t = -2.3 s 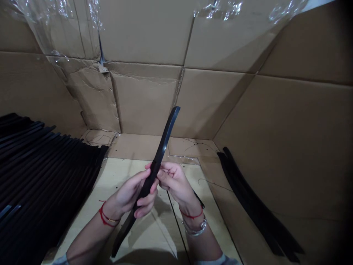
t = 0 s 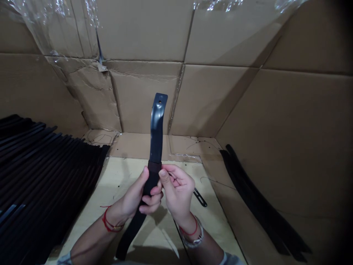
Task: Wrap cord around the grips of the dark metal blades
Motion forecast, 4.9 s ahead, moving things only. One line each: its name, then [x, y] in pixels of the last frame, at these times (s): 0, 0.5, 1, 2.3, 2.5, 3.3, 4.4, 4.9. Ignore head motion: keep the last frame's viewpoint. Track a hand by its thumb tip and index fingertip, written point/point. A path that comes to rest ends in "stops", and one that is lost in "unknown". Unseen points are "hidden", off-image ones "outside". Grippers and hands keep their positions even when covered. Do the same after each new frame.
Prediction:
curved dark metal blade: [153, 175] [151, 174] [148, 174] [153, 163] [152, 162] [151, 165] [151, 169] [149, 173]
thin dark cord: [178, 227] [178, 221] [177, 223] [176, 211] stops
left hand: [146, 165]/[153, 193] [148, 160]/[153, 187] [144, 158]/[145, 189] [154, 166]/[155, 161] [150, 163]/[154, 166] [156, 166]/[155, 168] [152, 161]/[155, 173] [148, 163]/[150, 188]
right hand: [158, 166]/[159, 169] [157, 162]/[158, 152] [151, 168]/[153, 163] [156, 159]/[153, 156] [156, 160]/[151, 157] [155, 160]/[151, 155] [155, 160]/[156, 159] [154, 166]/[153, 166]

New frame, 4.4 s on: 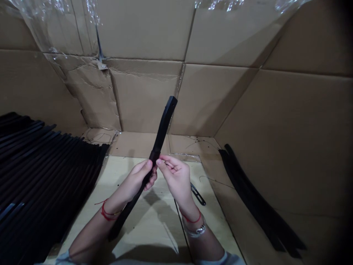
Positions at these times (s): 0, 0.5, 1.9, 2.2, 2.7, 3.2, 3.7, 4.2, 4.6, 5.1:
thin dark cord: [178, 211] [176, 210] [176, 214] [175, 211] [177, 210] [178, 212] [177, 215] [178, 222] [174, 209] [175, 213]
left hand: [153, 160]/[156, 172] [148, 162]/[151, 187] [149, 165]/[153, 180] [145, 160]/[151, 178] [155, 163]/[155, 168] [147, 161]/[148, 182] [149, 160]/[153, 180] [152, 162]/[156, 177] [150, 165]/[151, 181] [148, 160]/[149, 178]
right hand: [155, 159]/[157, 158] [155, 165]/[153, 165] [152, 166]/[143, 167] [151, 166]/[147, 171] [153, 162]/[148, 159] [154, 165]/[153, 175] [155, 161]/[155, 174] [155, 164]/[152, 175] [156, 165]/[148, 162] [151, 164]/[147, 162]

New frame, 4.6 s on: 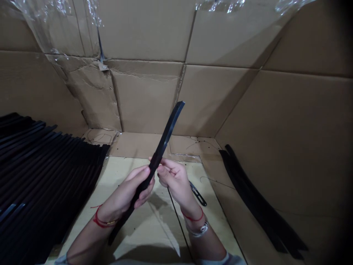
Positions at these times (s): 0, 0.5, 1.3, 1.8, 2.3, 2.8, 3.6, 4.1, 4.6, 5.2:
curved dark metal blade: [151, 171] [147, 169] [151, 173] [151, 171] [151, 173] [151, 173] [152, 167] [151, 168] [159, 170] [160, 169]
thin dark cord: [175, 211] [176, 215] [176, 211] [181, 214] [181, 214] [182, 222] [178, 210] stops
left hand: [151, 166]/[151, 182] [149, 161]/[149, 179] [150, 163]/[149, 187] [152, 162]/[154, 179] [149, 163]/[151, 182] [149, 164]/[152, 185] [149, 162]/[153, 180] [150, 159]/[154, 175] [162, 174]/[160, 184] [158, 170]/[154, 182]
right hand: [156, 165]/[149, 162] [152, 165]/[148, 163] [153, 170]/[147, 166] [156, 163]/[155, 167] [156, 166]/[154, 166] [156, 166]/[155, 168] [156, 165]/[151, 163] [159, 162]/[153, 163] [159, 163]/[158, 169] [161, 165]/[156, 164]

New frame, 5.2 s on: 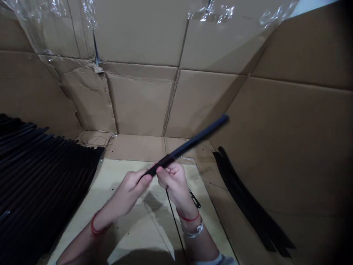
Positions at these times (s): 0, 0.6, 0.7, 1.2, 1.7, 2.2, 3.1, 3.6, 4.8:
curved dark metal blade: [154, 171] [152, 166] [153, 168] [156, 173] [151, 166] [151, 172] [156, 174] [153, 162] [157, 164]
left hand: [151, 172]/[148, 183] [158, 176]/[156, 177] [154, 174]/[155, 177] [152, 173]/[150, 189] [153, 171]/[151, 176] [152, 170]/[157, 177] [156, 185]/[155, 186] [152, 170]/[150, 178] [152, 172]/[148, 182]
right hand: [154, 167]/[150, 166] [149, 167]/[149, 166] [149, 168]/[149, 168] [150, 166]/[149, 167] [152, 162]/[147, 165] [148, 169]/[147, 172] [147, 179]/[146, 174] [154, 163]/[157, 177] [154, 164]/[151, 165]

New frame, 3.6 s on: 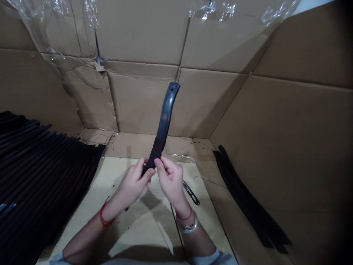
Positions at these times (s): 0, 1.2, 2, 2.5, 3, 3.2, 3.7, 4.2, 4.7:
curved dark metal blade: [153, 160] [156, 162] [157, 161] [155, 170] [156, 168] [156, 162] [159, 166] [157, 168] [159, 160]
left hand: [152, 168]/[150, 175] [152, 169]/[148, 179] [153, 169]/[155, 177] [150, 171]/[153, 185] [149, 166]/[152, 179] [153, 171]/[154, 180] [153, 174]/[155, 183] [152, 169]/[153, 183] [151, 169]/[151, 179]
right hand: [154, 160]/[156, 174] [153, 161]/[151, 162] [152, 163]/[151, 164] [149, 171]/[147, 168] [147, 173]/[146, 171] [148, 165]/[151, 168] [150, 174]/[148, 171] [148, 175]/[148, 172] [156, 164]/[154, 169]

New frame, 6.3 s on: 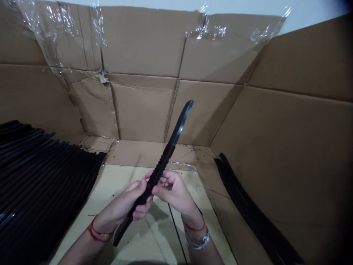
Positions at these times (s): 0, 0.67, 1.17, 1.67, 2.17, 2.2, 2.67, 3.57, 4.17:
curved dark metal blade: [157, 174] [154, 167] [169, 175] [170, 176] [156, 173] [156, 173] [156, 170] [160, 171] [162, 170]
thin dark cord: [172, 217] [177, 221] [186, 212] [185, 218] [170, 220] [168, 219] [172, 218] [178, 218] [178, 217]
left hand: [149, 174]/[150, 192] [149, 176]/[148, 193] [162, 190]/[159, 205] [164, 193]/[159, 206] [153, 179]/[153, 196] [153, 179]/[152, 197] [155, 178]/[153, 193] [157, 182]/[158, 187] [157, 186]/[152, 195]
right hand: [148, 184]/[146, 178] [154, 171]/[151, 174] [179, 166]/[168, 168] [179, 166]/[166, 170] [161, 175]/[147, 175] [162, 174]/[148, 173] [163, 167]/[154, 172] [160, 170]/[156, 173] [159, 173]/[157, 172]

